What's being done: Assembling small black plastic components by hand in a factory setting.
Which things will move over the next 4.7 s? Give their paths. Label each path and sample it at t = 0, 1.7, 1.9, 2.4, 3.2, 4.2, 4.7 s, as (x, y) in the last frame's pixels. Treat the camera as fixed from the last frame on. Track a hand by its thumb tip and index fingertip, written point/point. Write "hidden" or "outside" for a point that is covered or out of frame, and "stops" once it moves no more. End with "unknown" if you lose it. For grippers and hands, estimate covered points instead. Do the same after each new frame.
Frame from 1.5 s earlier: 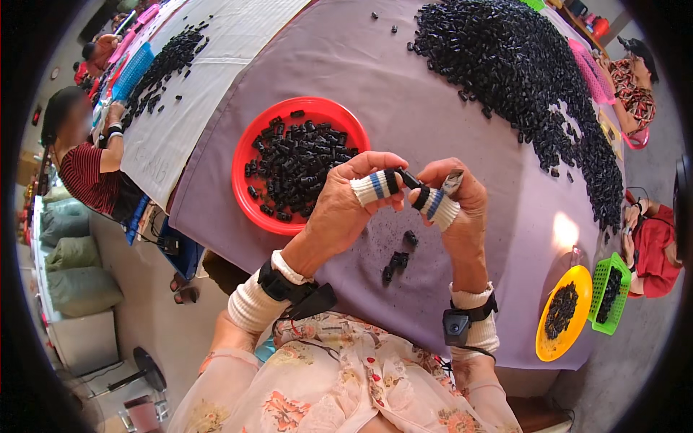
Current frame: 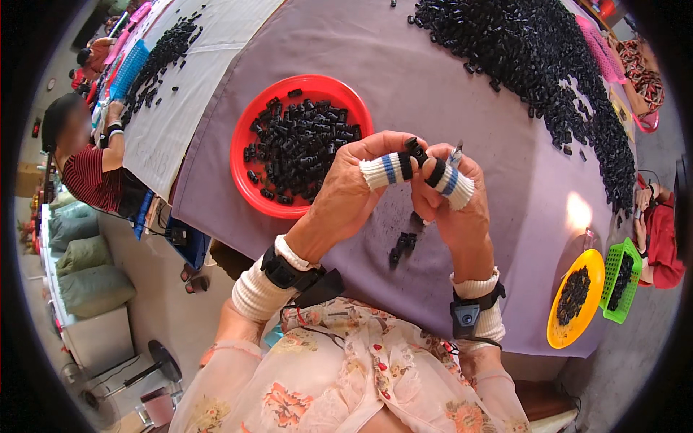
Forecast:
small trimming knife with taped handle: (455, 158) (447, 157) (432, 159) (425, 163) (425, 166) (419, 178) (424, 169)
small black plastic component: (417, 152) (398, 153) (396, 158) (403, 165) (408, 169) (405, 172) (406, 174)
left hand: (405, 163)/(416, 143) (369, 147)/(395, 137) (377, 146)/(401, 141) (378, 147)/(404, 141) (386, 153)/(411, 145) (384, 159)/(407, 154) (389, 159)/(410, 150)
right hand: (433, 162)/(422, 163) (410, 175)/(430, 173) (396, 189)/(422, 177) (392, 196)/(415, 179) (393, 198)/(408, 181) (391, 206)/(399, 189) (396, 208)/(413, 185)

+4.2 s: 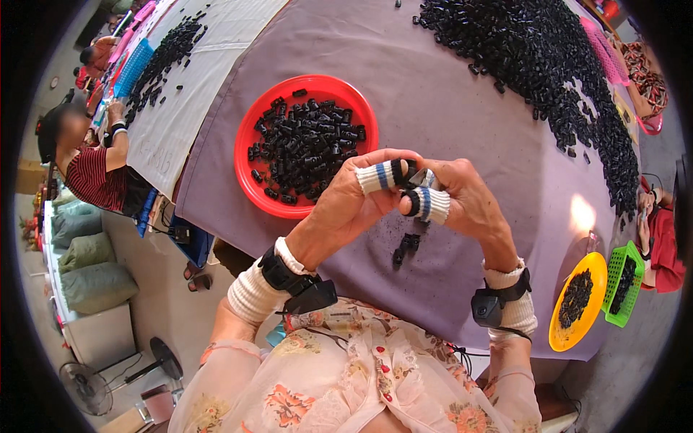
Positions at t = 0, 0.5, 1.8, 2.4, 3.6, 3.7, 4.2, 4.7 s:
right hand: (396, 207)/(404, 189) (401, 209)/(418, 185) (398, 205)/(413, 185) (401, 203)/(421, 187) (397, 206)/(420, 189) (397, 205)/(420, 188) (394, 209)/(418, 193) (393, 203)/(409, 191)

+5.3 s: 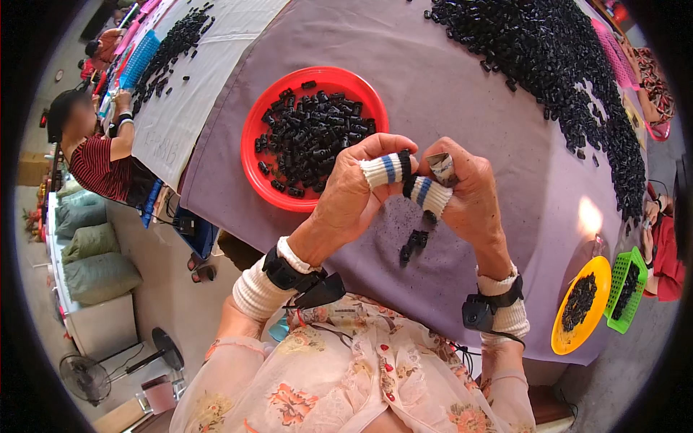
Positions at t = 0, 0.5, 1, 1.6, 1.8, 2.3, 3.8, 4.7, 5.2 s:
small trimming knife with taped handle: (441, 168) (436, 166) (435, 164) (430, 165) (430, 166) (428, 173) (427, 171) (429, 168) (441, 164)
small black plastic component: (408, 171) (408, 163) (408, 165) (412, 172) (412, 172) (412, 177) (412, 177) (411, 174) (369, 157)
left hand: (397, 151)/(410, 145) (390, 152)/(412, 144) (389, 151)/(410, 140) (394, 152)/(415, 145) (395, 153)/(414, 146) (394, 157)/(415, 153) (399, 157)/(416, 154) (398, 161)/(410, 153) (363, 150)/(377, 139)
right hand: (411, 184)/(424, 170) (406, 179)/(421, 166) (400, 184)/(424, 177) (400, 199)/(418, 176) (398, 198)/(417, 177) (398, 202)/(407, 180) (399, 206)/(407, 186) (402, 193)/(419, 185) (413, 187)/(436, 183)

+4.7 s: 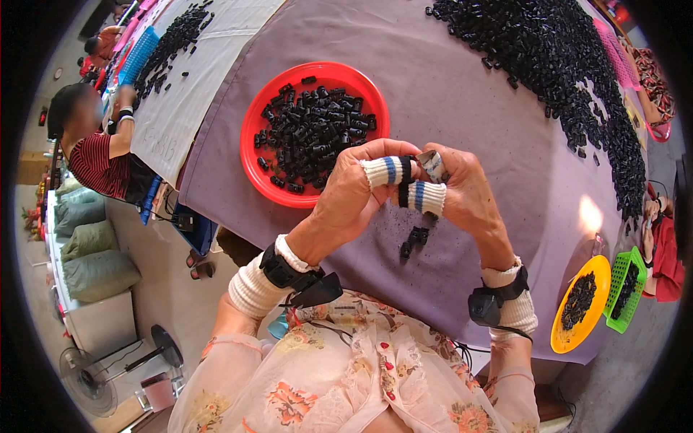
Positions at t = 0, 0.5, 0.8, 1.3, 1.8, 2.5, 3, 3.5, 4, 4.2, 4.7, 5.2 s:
small trimming knife with taped handle: (431, 165) (443, 160) (450, 190) (442, 176) (425, 166) (434, 160) (422, 164) (422, 166) stops
small black plastic component: (413, 170) (370, 153) (313, 133) (349, 153) (390, 180) (395, 159) (403, 169) stops
left hand: (400, 157)/(412, 149) (364, 146)/(378, 135) (305, 129)/(317, 118) (331, 142)/(355, 130) (368, 162)/(391, 156) (371, 149)/(392, 143) (382, 154)/(406, 144) (389, 156)/(410, 147) stops
right hand: (404, 189)/(421, 181) (414, 184)/(437, 180) (432, 200)/(446, 199) (410, 191)/(433, 189) (406, 186)/(396, 166) (395, 189)/(419, 172) (392, 199)/(412, 179) (394, 196)/(407, 175) (392, 200)/(401, 178) (393, 203)/(408, 183) (400, 197)/(414, 178) (398, 198)/(404, 177)

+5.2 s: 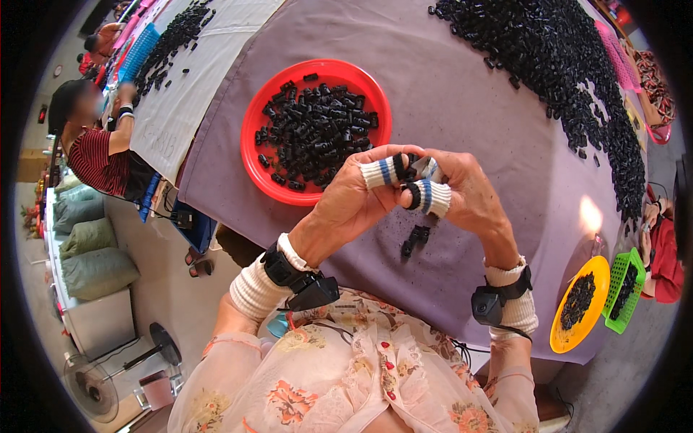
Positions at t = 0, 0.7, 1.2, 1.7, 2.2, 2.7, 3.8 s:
small trimming knife with taped handle: (428, 168) (474, 174) (495, 188) (445, 146) (422, 132) (427, 137) (431, 144)
small black plastic component: (409, 170) (322, 118) hidden hidden hidden hidden hidden
small black plastic component: (432, 218) (432, 218) (416, 183) (387, 124) (388, 127) (401, 136) (410, 144)
left hand: (394, 155)/(416, 148) (305, 126)/(317, 105) (430, 216)/(436, 213) (374, 119)/(401, 107) (372, 123)/(401, 109) (386, 128)/(408, 123) (391, 134)/(413, 127)
right hand: (400, 196)/(406, 175) (447, 185)/(466, 192) (473, 193)/(480, 200) (406, 172)/(439, 167) (386, 164)/(419, 155) (396, 170)/(417, 158) (400, 176)/(414, 164)

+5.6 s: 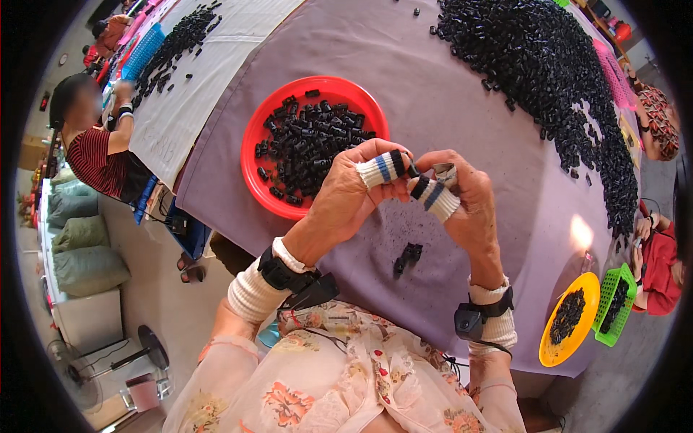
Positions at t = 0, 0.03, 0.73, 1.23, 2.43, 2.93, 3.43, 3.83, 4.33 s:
small trimming knife with taped handle: (445, 174) (445, 174) (444, 174) (434, 175) (426, 182) (430, 178) (425, 183) (428, 176) (425, 182)
small black plastic component: (413, 171) (413, 171) (410, 169) (415, 178) (410, 182) stops
left hand: (390, 153)/(404, 151) (390, 152)/(403, 151) (389, 153)/(406, 148) (395, 161)/(417, 157) (398, 164)/(417, 164) stops
right hand: (413, 183)/(420, 166) (413, 183)/(420, 166) (409, 186)/(422, 183) (402, 205)/(425, 190) (397, 208)/(406, 187) (399, 210)/(419, 194) (393, 210)/(405, 189) (396, 208)/(416, 192) (396, 209)/(404, 187)

